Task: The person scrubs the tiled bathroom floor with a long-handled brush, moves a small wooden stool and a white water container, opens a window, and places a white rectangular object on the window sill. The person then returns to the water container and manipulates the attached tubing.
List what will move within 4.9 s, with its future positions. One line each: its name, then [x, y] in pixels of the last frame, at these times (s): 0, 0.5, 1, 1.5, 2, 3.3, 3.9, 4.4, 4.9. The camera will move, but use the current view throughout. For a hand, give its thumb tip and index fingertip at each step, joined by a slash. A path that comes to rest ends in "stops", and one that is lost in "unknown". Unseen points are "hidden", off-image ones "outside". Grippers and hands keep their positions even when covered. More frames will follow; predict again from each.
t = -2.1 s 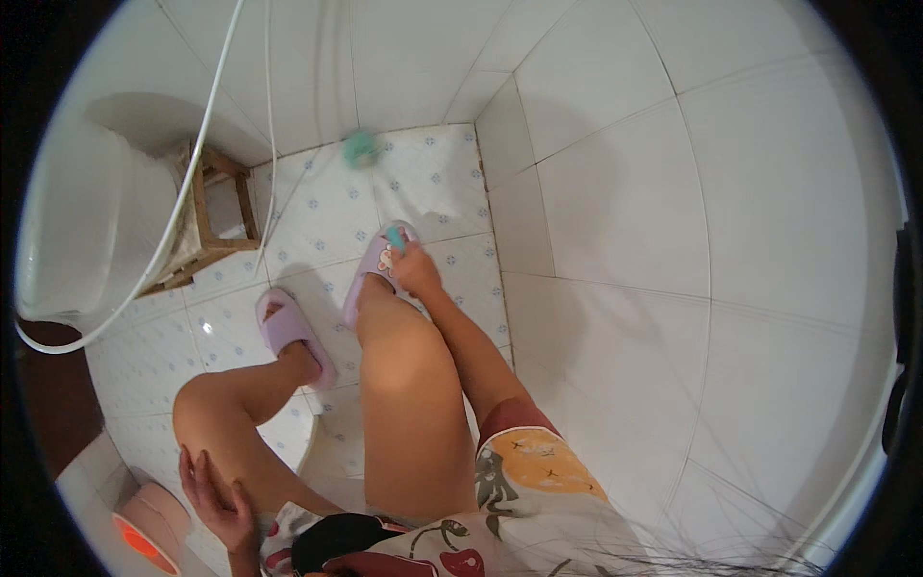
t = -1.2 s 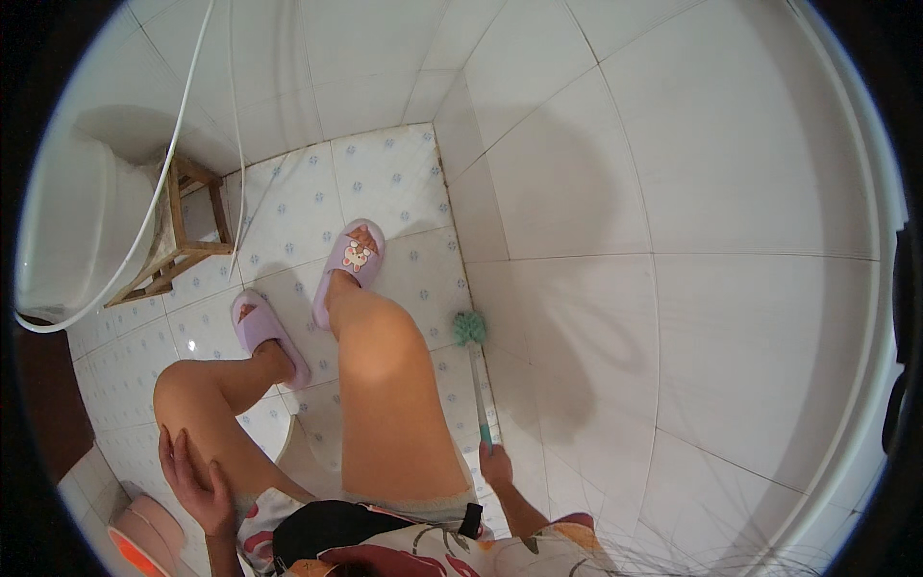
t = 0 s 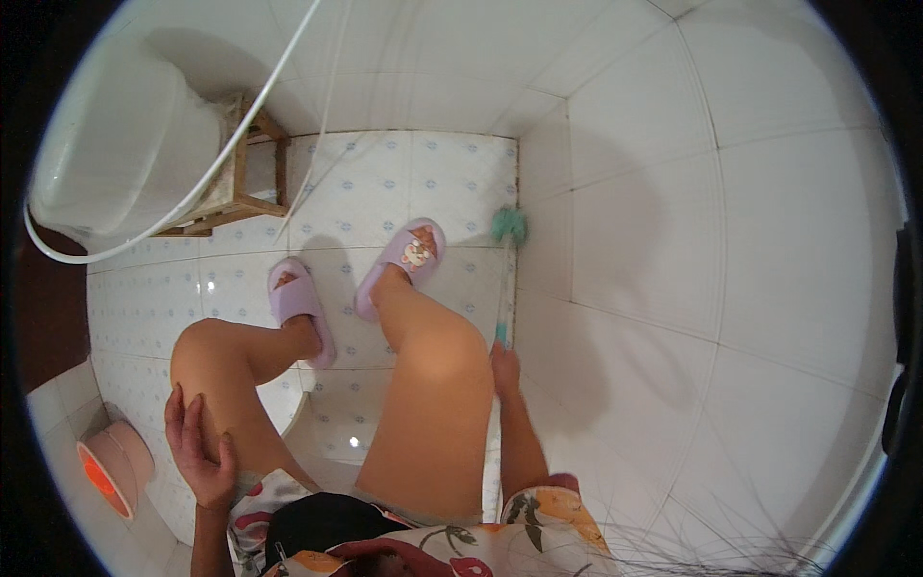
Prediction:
long-handled teal scrub brush: [505, 274] [474, 190] [516, 211] [501, 251] [498, 294] [507, 205] [495, 346] [514, 270] [497, 378]
left hand: [219, 439]/[196, 399] [218, 445]/[196, 406] [220, 440]/[196, 401] [221, 430]/[199, 392] [217, 431]/[193, 393] [222, 431]/[197, 398] [216, 422]/[191, 386] [231, 430]/[206, 395] [239, 426]/[214, 395]
right hand: [498, 341]/[494, 361] [465, 249]/[466, 266] [507, 268]/[510, 283] [487, 313]/[485, 329] [486, 359]/[483, 376] [499, 257]/[493, 271] [484, 405]/[487, 416] [504, 329]/[500, 344] [484, 445]/[488, 444]

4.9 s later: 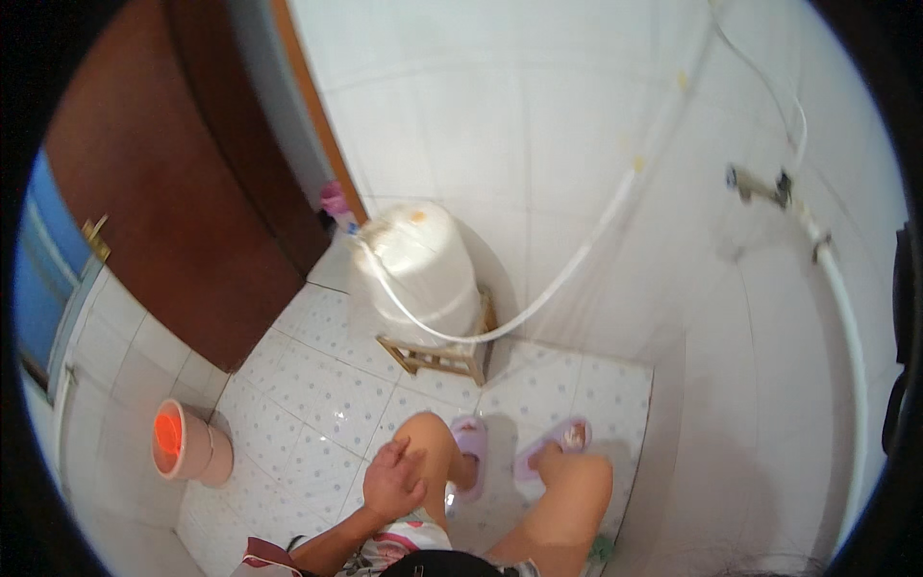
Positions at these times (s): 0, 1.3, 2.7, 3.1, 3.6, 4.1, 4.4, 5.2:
left hand: [422, 482]/[420, 454] [420, 484]/[415, 459] [409, 485]/[399, 460] [413, 492]/[405, 464] [408, 489]/[402, 464] stops
right hand: outside [572, 441]/[579, 437] [617, 481]/[616, 483] [619, 482]/[619, 485] [617, 489]/[619, 492] [615, 490]/[619, 496] [618, 489]/[621, 496] [612, 498]/[613, 503]

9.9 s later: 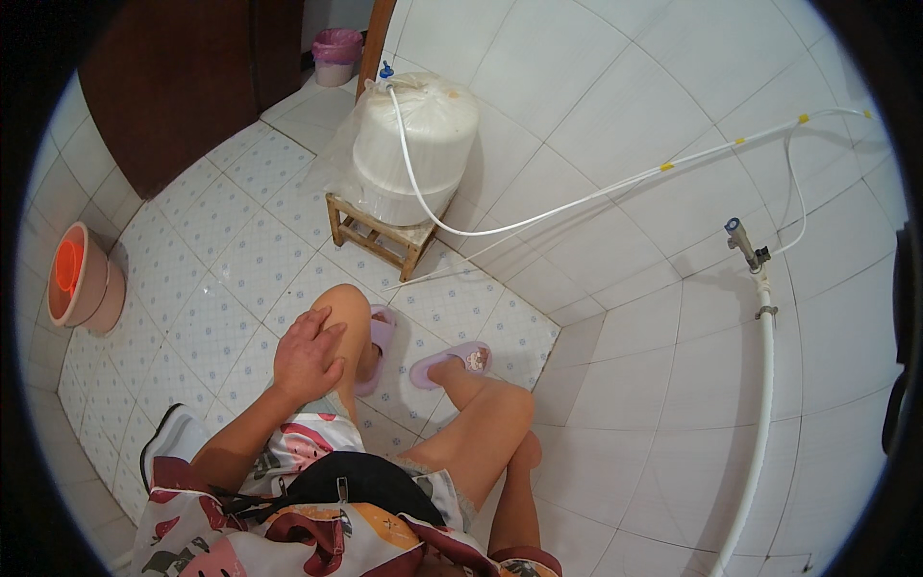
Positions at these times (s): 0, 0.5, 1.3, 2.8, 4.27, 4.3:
right hand: [515, 429]/[517, 440] [514, 429]/[516, 442] [514, 435]/[513, 442] [514, 430]/[516, 441] [543, 463]/[543, 464] [544, 462]/[544, 464]

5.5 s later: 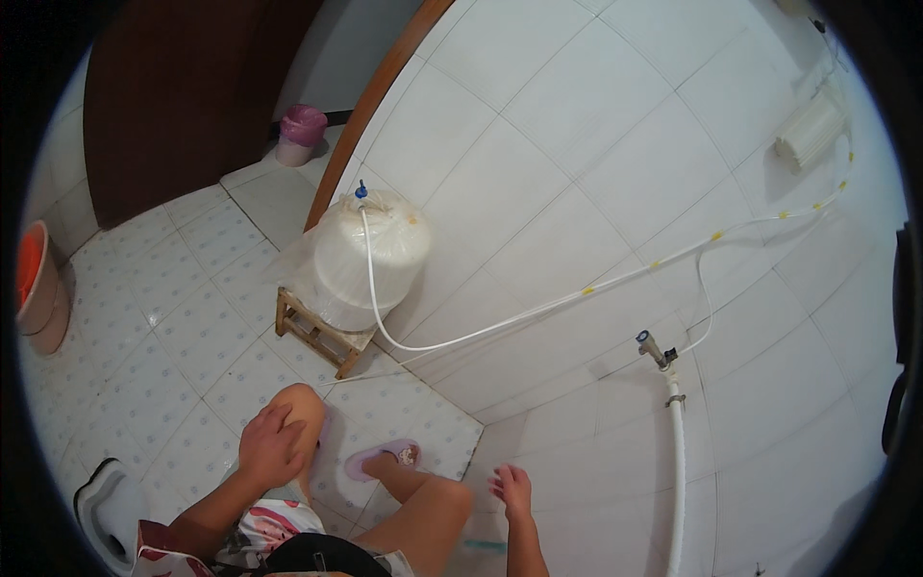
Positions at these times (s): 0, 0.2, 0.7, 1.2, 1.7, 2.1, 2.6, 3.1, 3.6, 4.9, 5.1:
white water tank: [366, 260] [366, 260] [366, 260] [367, 254] [365, 255] [364, 262] [397, 303] [439, 391] [432, 406] [430, 392] [431, 392]
left hand: [299, 455]/[302, 426] [299, 456]/[300, 426] [284, 450]/[283, 421] [276, 444]/[273, 414] [276, 445]/[273, 413] [272, 442]/[269, 409] [271, 447]/[269, 415] [273, 442]/[276, 409] [279, 437]/[284, 404] [271, 441]/[275, 408] [271, 442]/[275, 410]
right hand: [502, 467]/[500, 466] [467, 396]/[469, 392] [411, 259]/[416, 257] [387, 223]/[406, 220] [395, 224]/[402, 225] [397, 233]/[406, 232] [440, 270]/[452, 268] [479, 369]/[486, 361] [453, 400]/[457, 393] [454, 395]/[448, 378] [463, 399]/[464, 387]

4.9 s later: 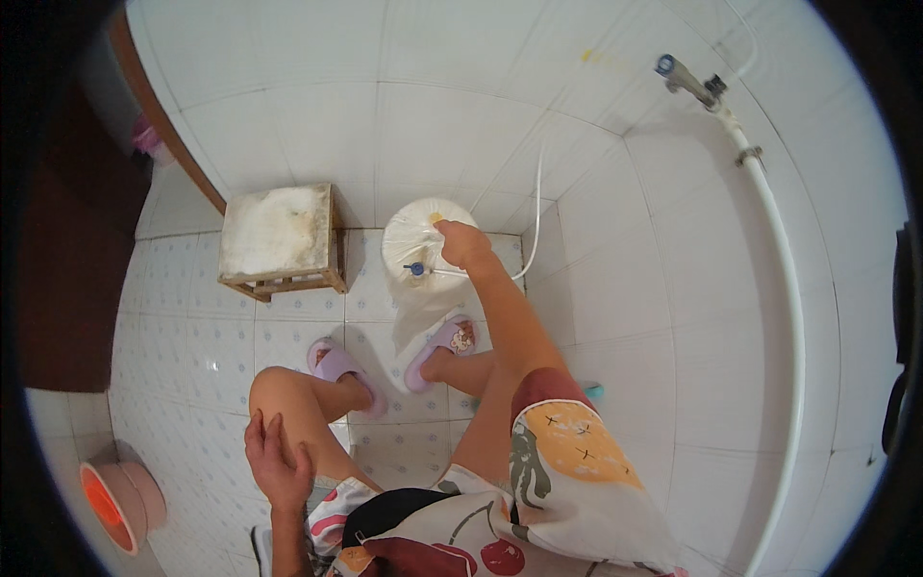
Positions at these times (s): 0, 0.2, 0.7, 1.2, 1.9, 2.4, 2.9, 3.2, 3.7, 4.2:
small wooden stool: [283, 241] [283, 241] [283, 241] [283, 241] [283, 241] [283, 241] [283, 241] [280, 239] [251, 240] [166, 280]
left hand: [296, 449]/[275, 419] [298, 450]/[276, 420] [296, 447]/[274, 420] [276, 474]/[249, 452] [289, 454]/[270, 433] [285, 459]/[265, 439] [287, 460]/[269, 438] [277, 465]/[264, 439] [280, 507]/[262, 485] [265, 532]/[256, 524]
right hand: [455, 244]/[439, 226] [468, 242]/[463, 226] [491, 330]/[487, 320] [453, 349]/[451, 346] [431, 377]/[433, 371] [369, 358]/[373, 359] [338, 256]/[354, 262] [333, 239]/[341, 254] [285, 261]/[297, 259] [220, 343]/[222, 318]

